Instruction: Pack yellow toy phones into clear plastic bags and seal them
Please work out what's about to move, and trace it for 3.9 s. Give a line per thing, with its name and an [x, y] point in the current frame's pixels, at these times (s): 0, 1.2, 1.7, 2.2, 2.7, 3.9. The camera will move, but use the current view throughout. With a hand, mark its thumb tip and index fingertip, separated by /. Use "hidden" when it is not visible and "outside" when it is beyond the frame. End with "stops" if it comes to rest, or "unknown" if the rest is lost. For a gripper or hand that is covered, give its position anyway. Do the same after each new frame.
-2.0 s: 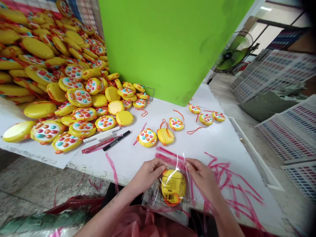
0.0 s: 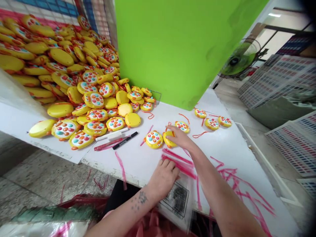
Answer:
yellow toy phone: [170, 138] [193, 163] [191, 163] [187, 163] [183, 175] [182, 176]
left hand: [180, 178]/[176, 173] [181, 173]/[180, 173] [180, 172]/[180, 172] [184, 175]/[181, 174] [182, 172]/[181, 172] [183, 172]/[182, 172]
right hand: [168, 136]/[166, 129] [198, 161]/[202, 158] [194, 161]/[199, 157] [191, 162]/[194, 154] [197, 165]/[194, 164] [193, 172]/[191, 167]

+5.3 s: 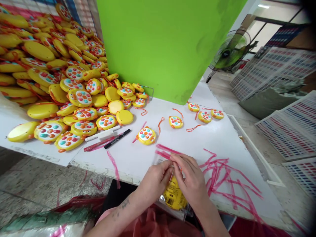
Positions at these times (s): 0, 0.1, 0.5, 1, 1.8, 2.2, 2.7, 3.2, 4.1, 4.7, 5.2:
yellow toy phone: [175, 193] [176, 193] [177, 195] [177, 191] [177, 186] stops
clear plastic bag: [175, 189] [175, 190] [176, 191] [178, 189] [177, 182] stops
pink adhesive backing strip: hidden hidden [176, 164] [206, 165] [209, 163] hidden hidden hidden hidden hidden hidden
left hand: [173, 169]/[179, 170] [173, 169]/[179, 171] [174, 171]/[182, 168] [168, 165]/[172, 163] [167, 165]/[170, 166] stops
right hand: [178, 166]/[171, 154] [178, 166]/[172, 154] [179, 162]/[175, 155] [227, 162]/[227, 159] [212, 169]/[208, 157] [203, 173]/[200, 172] [189, 166]/[186, 164] [186, 168]/[184, 165] [185, 166]/[183, 168] stops

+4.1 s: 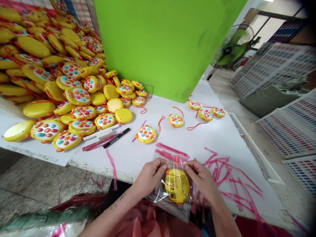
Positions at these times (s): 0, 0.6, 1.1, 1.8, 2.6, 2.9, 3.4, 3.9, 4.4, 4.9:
yellow toy phone: [177, 185] [177, 186] [177, 185] [176, 185] [178, 182] [177, 180] [181, 179] hidden hidden hidden
yellow toy phone: [147, 134] [147, 134] [147, 134] [147, 134] [147, 134] [147, 134] [147, 134] [147, 134] [150, 134] [208, 165]
left hand: [166, 166]/[170, 168] [166, 166]/[170, 168] [166, 167]/[170, 168] [166, 165]/[169, 169] [161, 169]/[166, 173] [163, 164]/[165, 170] [165, 164]/[167, 156] [166, 168]/[171, 169] [165, 169]/[171, 170] [170, 167]/[175, 165]
right hand: [186, 166]/[184, 167] [185, 166]/[184, 168] [185, 166]/[184, 168] [187, 166]/[186, 167] [196, 169]/[197, 171] [203, 162]/[198, 160] [201, 164]/[198, 154] [184, 147]/[184, 137] [151, 141]/[148, 129] [212, 161]/[203, 161]

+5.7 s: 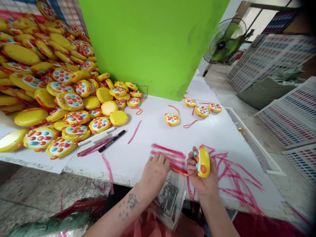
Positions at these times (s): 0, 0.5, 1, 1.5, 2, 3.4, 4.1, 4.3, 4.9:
yellow toy phone: [202, 161] [201, 163] [198, 162] [208, 156] [203, 152] [172, 169] [171, 178] [171, 178] [167, 188]
clear plastic bag: [168, 192] [170, 191] [169, 191] [167, 191] [165, 191] [166, 192] [167, 193] [167, 194] [168, 184]
left hand: [168, 168]/[167, 165] [165, 162]/[166, 161] [170, 163]/[168, 159] [169, 163]/[168, 160] [169, 168]/[168, 165] [172, 169]/[173, 163] [175, 170]/[172, 169] [174, 171]/[170, 170] [175, 167]/[173, 164]
right hand: [207, 156]/[197, 148] [205, 154]/[197, 150] [206, 153]/[197, 149] [215, 154]/[214, 148] [209, 151]/[210, 143] [177, 160]/[175, 157] [187, 168]/[183, 168] [185, 169]/[180, 165] [185, 160]/[181, 154]

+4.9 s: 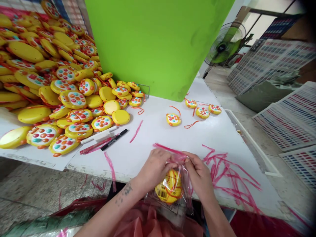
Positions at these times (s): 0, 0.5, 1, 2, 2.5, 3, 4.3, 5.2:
yellow toy phone: [169, 186] [174, 188] [175, 190] [175, 187] [175, 188] [174, 189] [176, 191] [176, 192]
clear plastic bag: [170, 182] [174, 182] [175, 185] [175, 183] [174, 184] [173, 186] [175, 187] [176, 187]
pink adhesive backing strip: hidden [174, 159] [175, 160] [174, 161] [170, 160] hidden [190, 160] [203, 160]
left hand: [177, 166]/[174, 163] [168, 161]/[163, 146] [172, 167]/[174, 165] [169, 164]/[172, 163] [169, 164]/[174, 163] [168, 164]/[170, 169] [169, 167]/[174, 170] [169, 166]/[174, 169]
right hand: [186, 159]/[183, 153] [190, 160]/[187, 153] [190, 160]/[187, 154] [191, 158]/[190, 152] [176, 160]/[174, 151] [165, 162]/[158, 152] [198, 157]/[195, 154] [215, 159]/[210, 154]

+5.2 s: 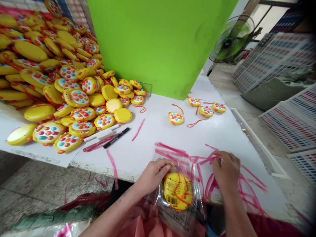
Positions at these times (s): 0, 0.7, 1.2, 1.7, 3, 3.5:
yellow toy phone: [178, 191] [176, 190] [179, 186] [182, 181] hidden hidden
clear plastic bag: [178, 186] [176, 184] [179, 180] [181, 180] hidden hidden
yellow toy phone: [206, 111] [206, 111] [206, 111] [206, 111] [205, 110] [190, 124]
left hand: [171, 166]/[176, 168] [170, 164]/[174, 164] [170, 164]/[175, 161] [167, 164]/[174, 168] [173, 174]/[176, 169] [173, 173]/[176, 168]
right hand: [218, 159]/[213, 153] [186, 162]/[183, 157] [189, 163]/[188, 164] [200, 163]/[197, 162] [187, 133]/[188, 126] [170, 144]/[165, 137]

